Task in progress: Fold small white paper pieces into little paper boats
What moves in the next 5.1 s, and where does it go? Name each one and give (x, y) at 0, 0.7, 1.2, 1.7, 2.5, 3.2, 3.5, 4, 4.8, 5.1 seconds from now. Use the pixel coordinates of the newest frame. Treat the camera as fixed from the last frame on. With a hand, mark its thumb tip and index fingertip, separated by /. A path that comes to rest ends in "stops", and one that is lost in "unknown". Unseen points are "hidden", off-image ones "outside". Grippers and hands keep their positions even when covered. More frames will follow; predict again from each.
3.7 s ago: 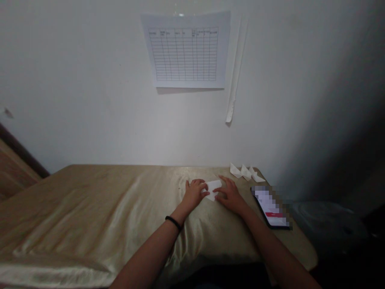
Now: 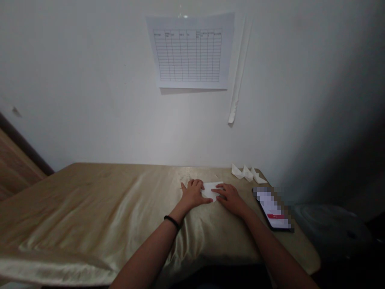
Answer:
left hand: (212, 203)/(204, 190) (206, 193)/(205, 185) (211, 195)/(206, 185) (206, 192)/(206, 185) (208, 194)/(210, 186) (208, 194)/(209, 192) (210, 198)/(210, 194) (210, 207)/(210, 196) (209, 203)/(210, 197) (210, 200)/(210, 197)
right hand: (218, 197)/(212, 190) (223, 195)/(220, 190) (222, 196)/(218, 190) (220, 198)/(216, 196) (221, 195)/(215, 193) (219, 200)/(212, 196) stops

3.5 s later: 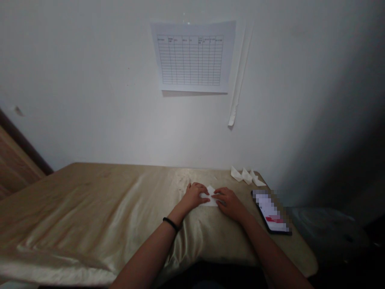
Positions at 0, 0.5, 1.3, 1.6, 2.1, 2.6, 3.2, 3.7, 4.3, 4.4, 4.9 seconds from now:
left hand: (209, 200)/(209, 196) (209, 209)/(210, 198) (209, 205)/(209, 199) (209, 202)/(209, 199) (206, 199)/(209, 197) (209, 199)/(209, 196) (209, 198)/(208, 194) (208, 197)/(208, 194) (208, 198)/(211, 196) (208, 199)/(211, 197) (212, 206)/(213, 199)
right hand: (219, 202)/(211, 197) (219, 203)/(211, 198) (215, 203)/(212, 200) (216, 199)/(213, 199) (216, 199)/(215, 198) (218, 195)/(216, 196) (216, 195)/(215, 195) (216, 195)/(215, 196) (215, 196)/(214, 196) (216, 197)/(214, 195) (220, 194)/(219, 188)

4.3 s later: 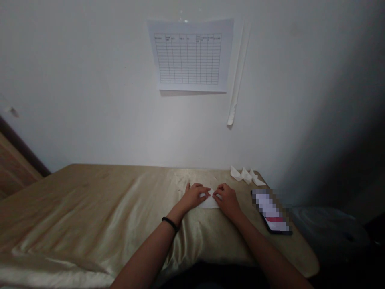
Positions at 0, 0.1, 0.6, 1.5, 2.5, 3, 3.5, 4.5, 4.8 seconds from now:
left hand: (208, 198)/(210, 197) (207, 199)/(210, 197) (211, 207)/(213, 199) (212, 205)/(212, 197) stops
right hand: (215, 196)/(213, 196) (215, 197)/(214, 196) (220, 194)/(218, 188) (220, 197)/(219, 198) (224, 186)/(224, 186) (222, 191)/(221, 192) (219, 195)/(219, 196) (217, 201)/(216, 202) (217, 203)/(216, 203)

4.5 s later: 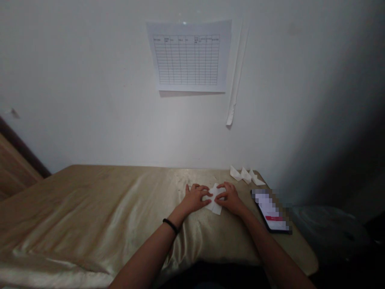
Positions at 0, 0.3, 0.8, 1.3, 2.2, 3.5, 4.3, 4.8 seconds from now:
right hand: (216, 201)/(216, 201) (216, 202)/(216, 202) (215, 207)/(215, 206) (213, 213)/(212, 211) (218, 196)/(219, 197) (223, 189)/(222, 188) (224, 188)/(222, 185) (219, 193)/(217, 195)

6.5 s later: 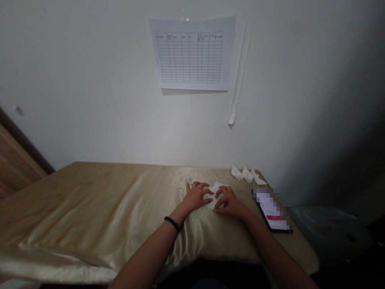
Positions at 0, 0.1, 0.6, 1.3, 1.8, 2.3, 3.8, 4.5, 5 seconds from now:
white folded paper piece: (215, 197) (215, 197) (218, 198) (218, 198) (222, 183) (217, 184) (213, 196) (216, 198) (217, 198)
left hand: (212, 202)/(213, 195) (212, 201)/(213, 195) (212, 202)/(214, 194) (212, 200)/(215, 193) (209, 194)/(212, 185) (207, 190)/(208, 180) (210, 200)/(213, 192) (212, 202)/(214, 195) (212, 203)/(215, 195)
right hand: (215, 212)/(215, 211) (216, 207)/(216, 206) (226, 190)/(225, 186) (228, 187)/(228, 187) (237, 179)/(237, 183) (224, 190)/(223, 189) (226, 190)/(224, 187) (227, 193)/(225, 190) (227, 194)/(225, 192)

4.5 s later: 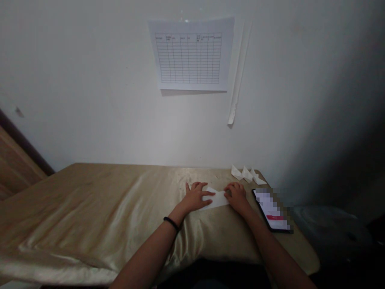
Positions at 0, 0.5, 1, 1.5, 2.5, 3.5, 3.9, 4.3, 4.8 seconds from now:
left hand: (212, 203)/(214, 195) (212, 203)/(215, 195) (212, 203)/(215, 195) (212, 203)/(215, 195) (213, 203)/(215, 195) (217, 202)/(221, 195) stops
right hand: (227, 193)/(225, 191) (227, 194)/(225, 192) (227, 194)/(225, 192) (227, 194)/(226, 192) (227, 192)/(225, 192) (223, 196)/(223, 198) (230, 193)/(227, 194) stops

